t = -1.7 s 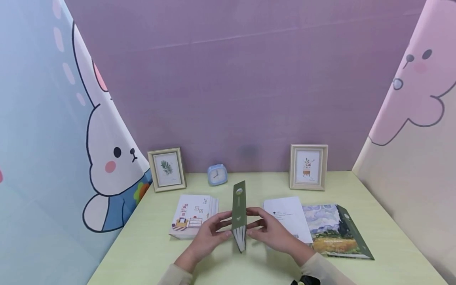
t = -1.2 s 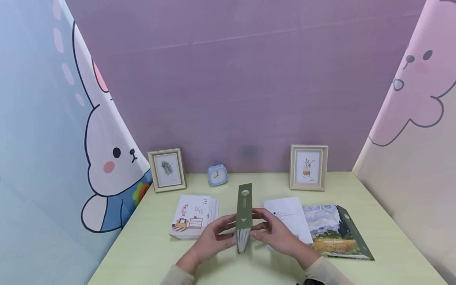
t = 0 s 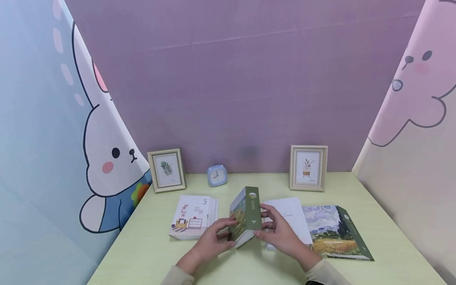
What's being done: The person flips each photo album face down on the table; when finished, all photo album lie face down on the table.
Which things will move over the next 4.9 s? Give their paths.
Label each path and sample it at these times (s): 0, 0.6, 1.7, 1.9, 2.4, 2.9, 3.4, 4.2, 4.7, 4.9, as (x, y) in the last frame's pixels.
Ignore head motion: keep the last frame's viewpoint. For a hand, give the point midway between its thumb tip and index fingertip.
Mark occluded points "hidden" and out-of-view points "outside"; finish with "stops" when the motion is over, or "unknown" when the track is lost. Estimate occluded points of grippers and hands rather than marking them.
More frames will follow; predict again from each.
left hand: (234, 234) (233, 234) (230, 234) (229, 233) (229, 235) (229, 235) (230, 235) (213, 218) (182, 210) (177, 209)
right hand: (255, 219) (256, 222) (258, 232) (257, 234) (257, 237) (257, 239) (256, 239) (246, 229) (234, 226) (231, 227)

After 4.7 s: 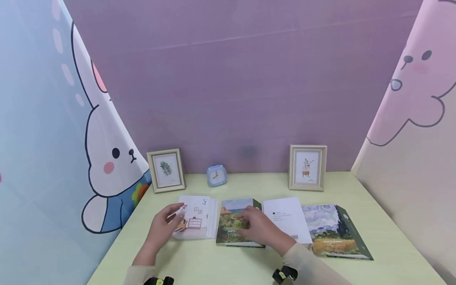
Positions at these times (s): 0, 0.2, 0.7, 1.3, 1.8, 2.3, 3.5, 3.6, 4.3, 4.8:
left hand: (182, 210) (176, 209) (173, 211) (175, 212) (175, 216) (176, 217) (175, 210) (175, 210) (172, 207) (174, 210)
right hand: (234, 226) (230, 227) (219, 230) (209, 229) (207, 234) (206, 239) (203, 235) (203, 235) (199, 235) (197, 233)

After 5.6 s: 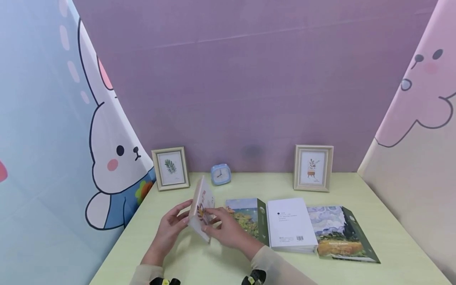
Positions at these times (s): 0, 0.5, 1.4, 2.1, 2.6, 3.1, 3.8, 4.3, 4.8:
white illustrated photo album with peach spine: (202, 209) (205, 208) (205, 208) (205, 211) (205, 211) (204, 214) (203, 216) (201, 218) (199, 221)
left hand: (187, 210) (193, 214) (193, 214) (195, 216) (195, 218) (194, 222) (195, 225) (193, 226) (192, 228)
right hand: (202, 219) (206, 212) (206, 212) (210, 211) (210, 213) (212, 219) (211, 226) (211, 235) (209, 237)

